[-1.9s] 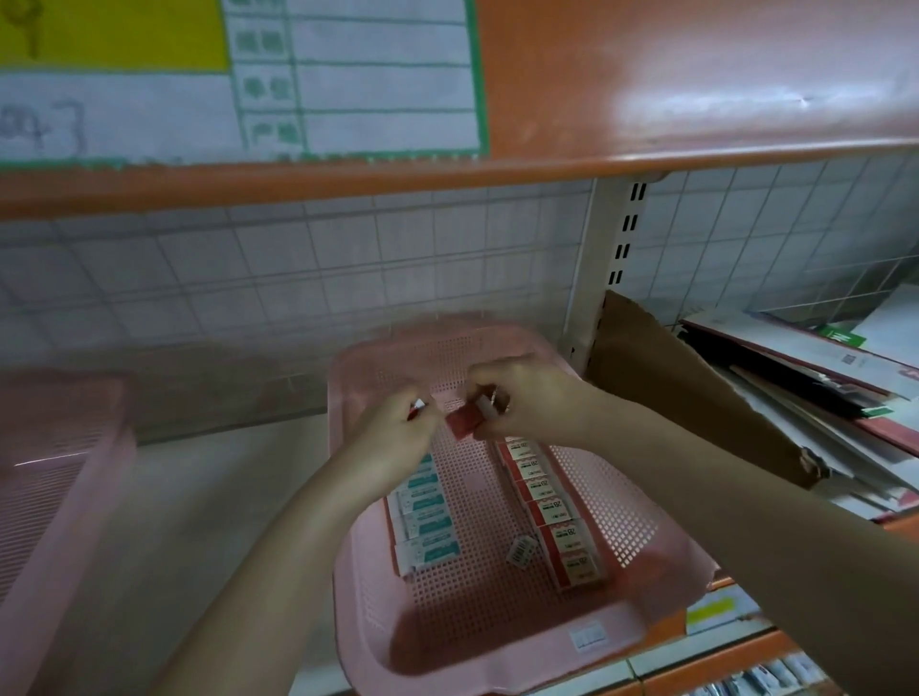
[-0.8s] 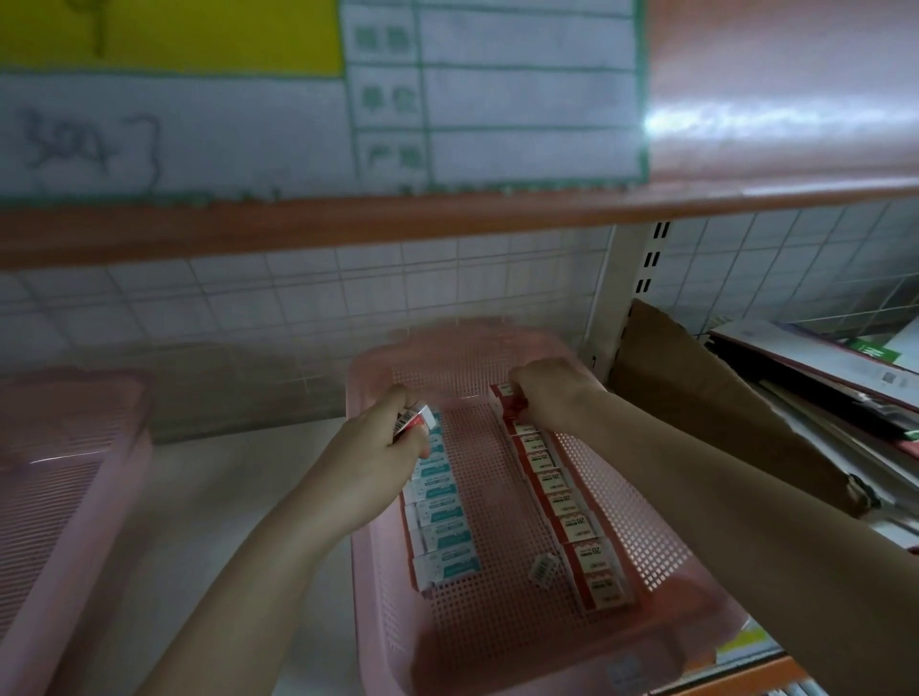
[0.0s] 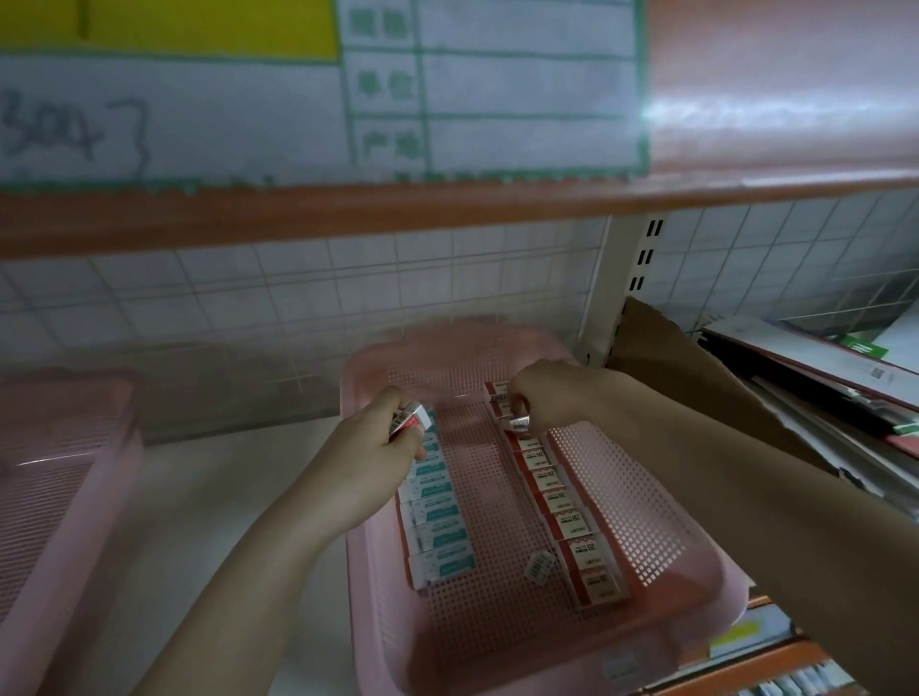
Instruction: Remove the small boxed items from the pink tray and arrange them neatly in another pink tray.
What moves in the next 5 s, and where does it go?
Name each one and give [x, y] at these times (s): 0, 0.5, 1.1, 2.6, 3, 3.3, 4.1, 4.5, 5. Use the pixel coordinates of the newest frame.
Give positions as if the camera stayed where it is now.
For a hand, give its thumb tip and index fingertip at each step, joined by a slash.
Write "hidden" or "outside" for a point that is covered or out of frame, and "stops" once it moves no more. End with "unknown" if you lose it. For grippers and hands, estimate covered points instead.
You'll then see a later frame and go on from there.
small red and white box: [412, 419] [407, 418] [424, 427] [517, 413] hidden hidden hidden hidden hidden
left hand: [419, 423]/[431, 420] [416, 417]/[420, 415] [444, 426]/[437, 433] [432, 450]/[428, 444] [368, 460]/[363, 466] [106, 577]/[90, 607] unknown
right hand: [531, 429]/[519, 417] [513, 396]/[507, 398] [465, 428]/[447, 410] [525, 409]/[521, 412] [476, 420]/[483, 414] [309, 519]/[320, 512] outside unknown

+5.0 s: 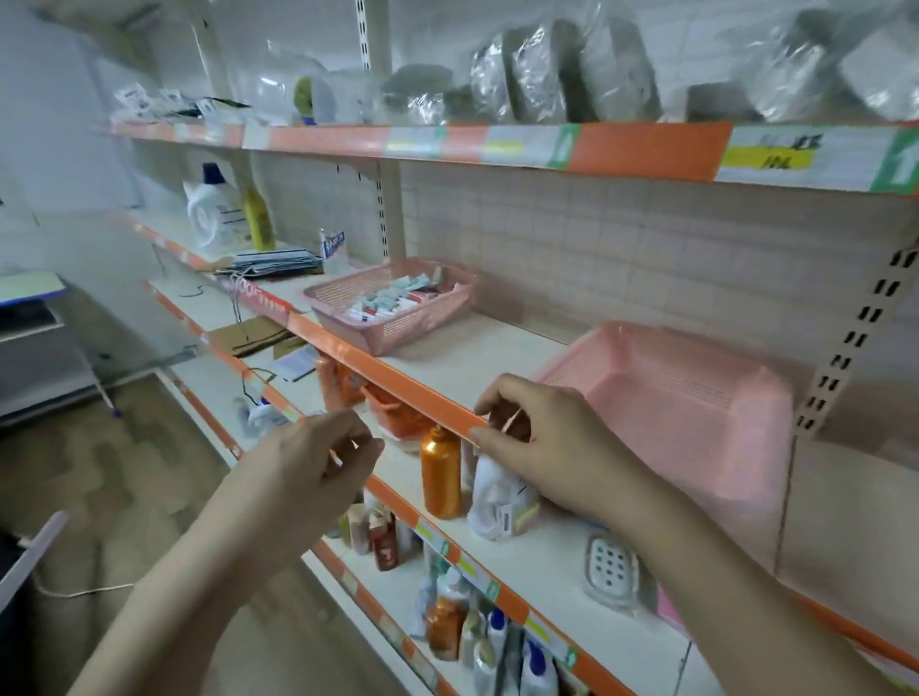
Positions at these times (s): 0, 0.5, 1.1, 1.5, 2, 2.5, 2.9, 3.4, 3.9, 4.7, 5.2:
small red and white box: hidden hidden hidden hidden hidden hidden hidden [395, 287] [419, 269] [573, 362] [864, 530]
small teal and white box: hidden hidden hidden hidden hidden hidden [356, 262] [347, 263] [383, 258] [528, 332] [780, 445]
small teal and white box: hidden hidden hidden hidden hidden hidden hidden [347, 260] [383, 253] [526, 324] [778, 433]
left hand: [377, 440]/[377, 454] [317, 304]/[311, 314] [363, 287]/[375, 278] [386, 298]/[397, 288] [385, 300]/[384, 293] [368, 272]/[378, 270] [353, 266]/[356, 266] [348, 268]/[345, 265] [383, 261]/[373, 258] [529, 339]/[515, 334] [785, 451]/[775, 443]
right hand: [469, 428]/[475, 416] [374, 309]/[380, 307] [389, 284]/[391, 281] [392, 287]/[398, 285] [400, 283]/[405, 283] [411, 299]/[415, 298] [397, 273]/[404, 271] [394, 289]/[404, 283] [407, 268]/[425, 261] [571, 357]/[586, 339] [863, 528]/[862, 486]

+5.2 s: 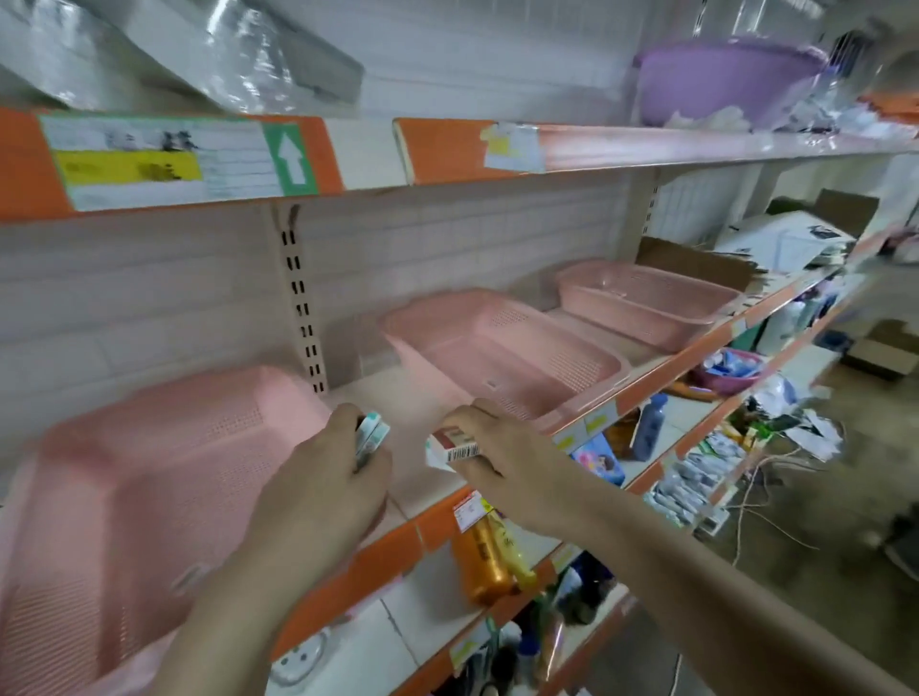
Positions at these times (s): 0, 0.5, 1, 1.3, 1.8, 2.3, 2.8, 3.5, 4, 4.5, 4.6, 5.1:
small teal and white box: hidden hidden [666, 300] [694, 289] [688, 289] [677, 314] [666, 337] stops
small red and white box: [451, 446] [595, 334] [670, 290] [694, 278] [682, 277] [655, 327] [657, 318] [657, 333] [663, 303] [662, 290] [654, 294] [650, 299]
small teal and white box: [373, 436] [570, 300] [673, 276] [716, 269] [694, 265] [666, 263] [677, 264] [678, 269] [687, 264] [687, 262] [687, 261] [677, 259]
small teal and white box: [365, 429] [540, 310] [635, 288] [678, 282] [659, 279] [635, 276] [643, 278] [644, 284] [654, 279] [655, 277] [655, 275] [647, 274]
left hand: [381, 439]/[369, 438] [551, 319]/[546, 325] [642, 295]/[642, 295] [687, 285]/[684, 285] [666, 282]/[665, 283] [645, 279]/[639, 276] [650, 282]/[650, 281] [652, 287]/[652, 289] [664, 281]/[660, 280] [663, 279]/[662, 279] [662, 278]/[664, 277] [656, 277]/[655, 279]
right hand: [451, 446]/[426, 419] [593, 335]/[575, 320] [659, 291]/[664, 298] [696, 283]/[683, 285] [680, 284]/[679, 288] [663, 325]/[661, 328] [661, 320]/[656, 322] [660, 334]/[645, 328] [663, 303]/[660, 309] [661, 289]/[655, 283] [654, 291]/[647, 286] [650, 301]/[647, 297]

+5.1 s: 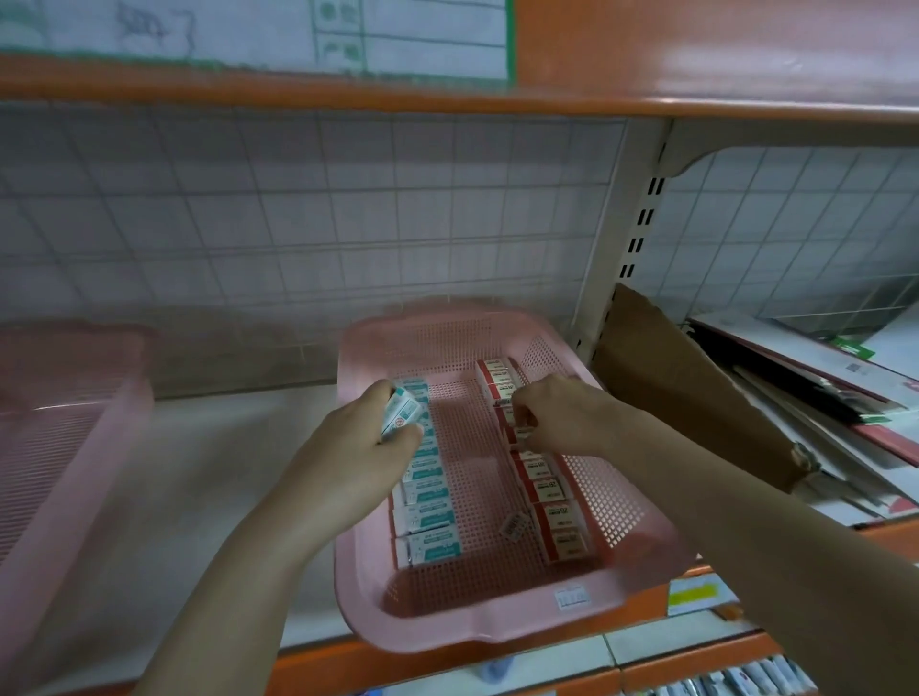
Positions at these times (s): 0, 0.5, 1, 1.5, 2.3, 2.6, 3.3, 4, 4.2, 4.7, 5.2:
small red and white box: [524, 431] [512, 404] hidden hidden hidden hidden hidden hidden hidden hidden hidden
small teal and white box: [404, 413] [388, 403] [418, 415] [435, 440] [432, 573] [425, 577] [436, 579] stops
small teal and white box: [395, 406] [378, 396] [405, 409] [405, 425] [376, 432] [388, 458] [412, 435] [410, 394] [408, 377] [398, 379] [402, 383]
left hand: [421, 419]/[419, 424] [403, 408]/[405, 407] [441, 421]/[434, 422] [436, 439]/[433, 424] [393, 437]/[384, 461] [381, 473]/[379, 499] [402, 446]/[396, 446] [374, 408]/[367, 406] [368, 403]/[357, 412] [342, 401]/[330, 417] [335, 409]/[325, 425]
right hand: [516, 436]/[525, 422] [510, 402]/[507, 389] [468, 416]/[458, 402] [449, 436]/[442, 412] [438, 555]/[435, 545] [434, 556]/[436, 537] [413, 455]/[414, 425] [415, 395]/[415, 381] [421, 370]/[414, 367] [423, 371]/[406, 370] [407, 372]/[401, 367]

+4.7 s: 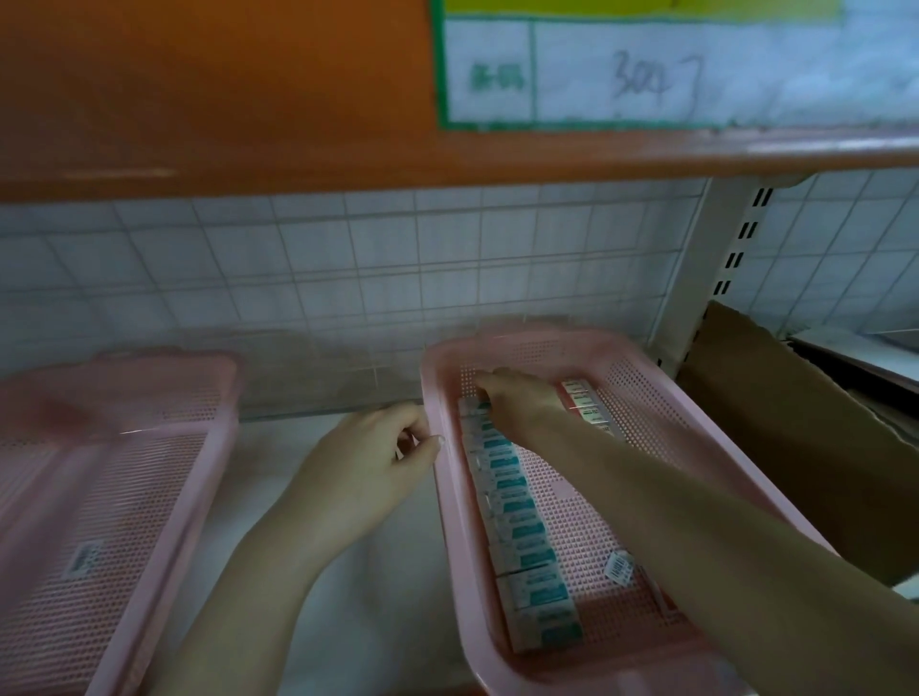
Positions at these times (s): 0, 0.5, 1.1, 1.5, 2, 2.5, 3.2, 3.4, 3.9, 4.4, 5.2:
left hand: [444, 434]/[431, 452] [442, 445]/[432, 462] outside outside unknown
right hand: [501, 396]/[482, 395] [500, 402]/[490, 395] [370, 592]/[360, 612] outside unknown

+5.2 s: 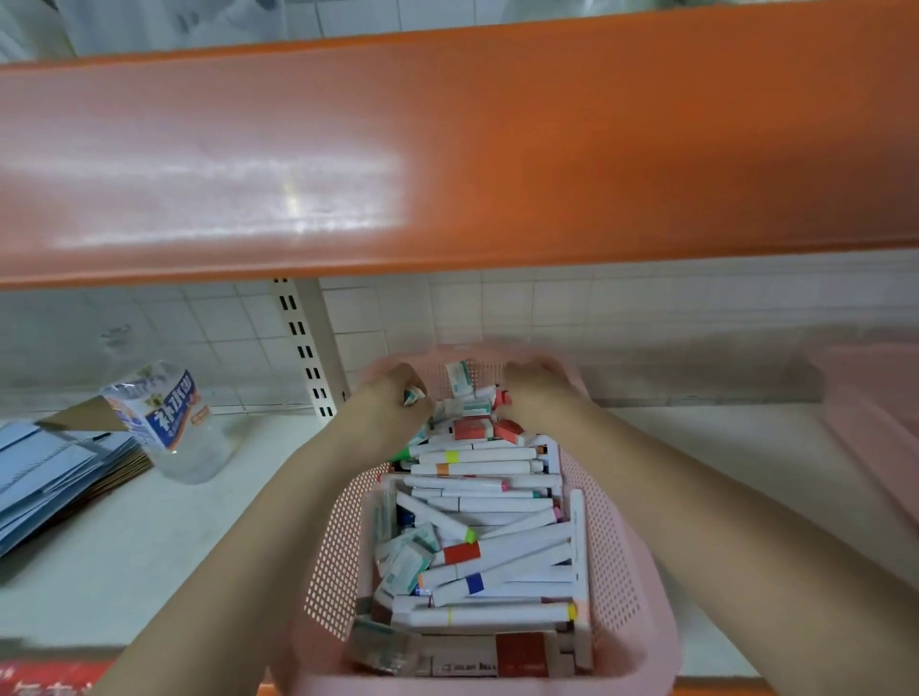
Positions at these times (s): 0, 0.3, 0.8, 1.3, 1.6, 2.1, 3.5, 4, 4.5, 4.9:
bunch of small teal and white boxes: [412, 396] [417, 395] [439, 403] [524, 418] [680, 447] outside outside outside outside outside
bunch of small red and white boxes: [498, 397] [505, 393] [501, 415] [610, 459] [843, 519] outside outside outside outside outside
left hand: [429, 388]/[424, 387] [432, 389]/[431, 388] [460, 395]/[462, 397] [560, 405]/[558, 407] [730, 444]/[705, 460] outside outside outside outside outside
right hand: [505, 401]/[516, 401] [495, 394]/[514, 397] [486, 396]/[474, 407] [589, 403]/[570, 425] [805, 453]/[798, 474] outside outside outside outside outside

